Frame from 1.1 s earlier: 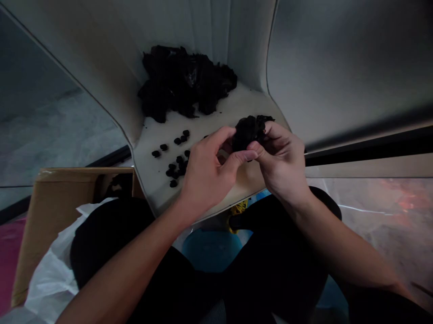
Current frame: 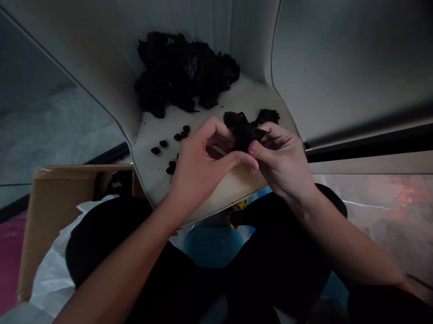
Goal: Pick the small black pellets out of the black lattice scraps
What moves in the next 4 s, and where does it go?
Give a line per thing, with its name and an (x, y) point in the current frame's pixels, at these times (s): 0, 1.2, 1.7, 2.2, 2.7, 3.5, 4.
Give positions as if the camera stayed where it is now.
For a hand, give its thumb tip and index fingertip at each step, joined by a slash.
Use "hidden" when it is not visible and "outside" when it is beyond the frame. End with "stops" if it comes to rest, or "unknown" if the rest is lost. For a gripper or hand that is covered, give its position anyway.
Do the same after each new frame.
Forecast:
black perforated lattice strip: (244, 131) (257, 133) (264, 131) (264, 135) (285, 124) (239, 149) (259, 143)
small black pellet: hidden hidden hidden (241, 157) (183, 130) (205, 121) (216, 117)
left hand: (264, 149)/(232, 150) (251, 143)/(236, 164) (247, 151)/(262, 145) (241, 154)/(229, 178) (198, 130)/(184, 162) (196, 102)/(235, 100) (218, 118)/(235, 101)
right hand: (242, 144)/(252, 145) (241, 143)/(256, 156) (267, 138)/(272, 148) (276, 124)/(277, 136) (289, 103)/(306, 122) (234, 152)/(234, 136) (223, 155)/(220, 157)

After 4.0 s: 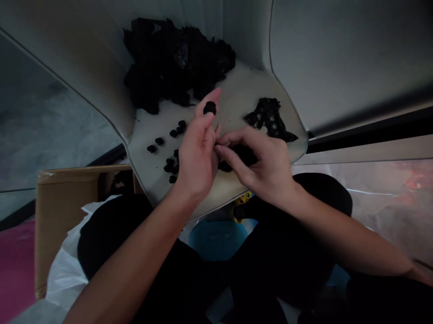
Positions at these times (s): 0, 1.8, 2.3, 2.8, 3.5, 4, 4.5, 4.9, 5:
black perforated lattice strip: (257, 135) (256, 129) (234, 129) (236, 127) (237, 129) (242, 128) stops
left hand: (212, 110)/(230, 90) (246, 140)/(244, 133) (222, 135)/(222, 125) (227, 137)/(224, 124) (234, 140)/(232, 125) (236, 141)/(237, 125) (244, 143)/(243, 127) stops
right hand: (219, 149)/(216, 152) (280, 70)/(278, 101) (275, 127)/(265, 129) (285, 124)/(272, 124) (281, 144)/(263, 123) (288, 140)/(265, 125) (284, 145)/(261, 136) (282, 140)/(262, 127) (279, 136)/(263, 125)

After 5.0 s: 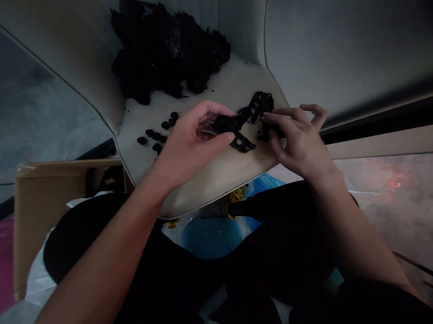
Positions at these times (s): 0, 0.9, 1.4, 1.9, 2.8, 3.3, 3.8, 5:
black perforated lattice strip: (237, 122) (240, 119) (240, 115) (245, 118) (230, 130) (222, 127) (232, 131) (257, 102)
left hand: (235, 136)/(235, 121) (243, 132)/(237, 106) (244, 116)/(243, 103) (209, 96)/(224, 90) (181, 153)/(177, 146) (222, 128)/(217, 127) (251, 128)/(233, 128) (176, 148)/(182, 144)
right hand: (271, 131)/(256, 119) (233, 118)/(247, 121) (246, 101)/(245, 118) (265, 97)/(257, 110) (228, 120)/(230, 117) (215, 122)/(223, 123) (223, 119)/(234, 126) (289, 61)/(290, 73)

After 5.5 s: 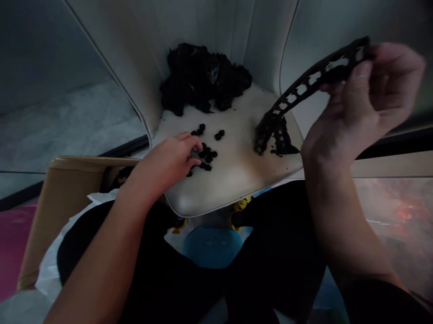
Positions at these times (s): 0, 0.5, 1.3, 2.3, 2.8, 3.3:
black perforated lattice strip: (288, 101) (274, 130) (270, 131) stops
bunch of small black pellets: (204, 152) (199, 153) (210, 141) (212, 137) (204, 129) (175, 126)
left hand: (196, 160)/(201, 153) (201, 180)/(181, 137) (209, 149)/(205, 126) (206, 132)/(210, 132) (199, 120)/(204, 125) (176, 107)/(186, 123)
right hand: (360, 63)/(367, 62) (288, 95)/(293, 97) (198, 150)/(202, 129) (204, 119)/(206, 130) (209, 103)/(205, 131) (206, 100)/(216, 130)

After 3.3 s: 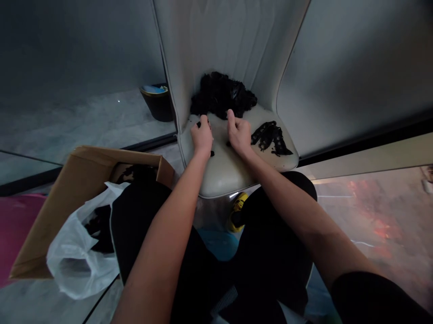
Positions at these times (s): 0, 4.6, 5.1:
right hand: (228, 108)/(232, 131) (245, 119)/(244, 110) (239, 111)/(242, 103)

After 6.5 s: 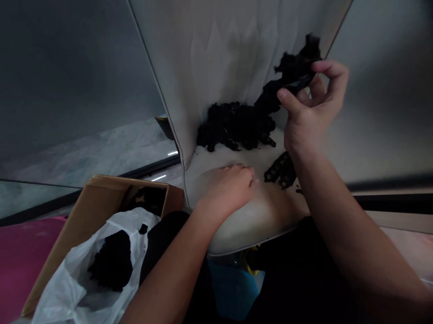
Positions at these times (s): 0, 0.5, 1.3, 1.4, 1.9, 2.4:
crumpled black lattice scrap: (284, 86) (299, 82) (278, 148) (279, 151) (273, 156) (268, 153)
left hand: (254, 178)/(251, 178) (260, 139)/(256, 128) (316, 146)/(285, 130) (310, 133)/(281, 133) (283, 126)/(262, 141) (267, 123)/(255, 137)
right hand: (280, 90)/(311, 73) (307, 78)/(370, 2) (286, 120)/(282, 115) (282, 123)/(280, 118) (266, 133)/(276, 132) (272, 130)/(282, 133)

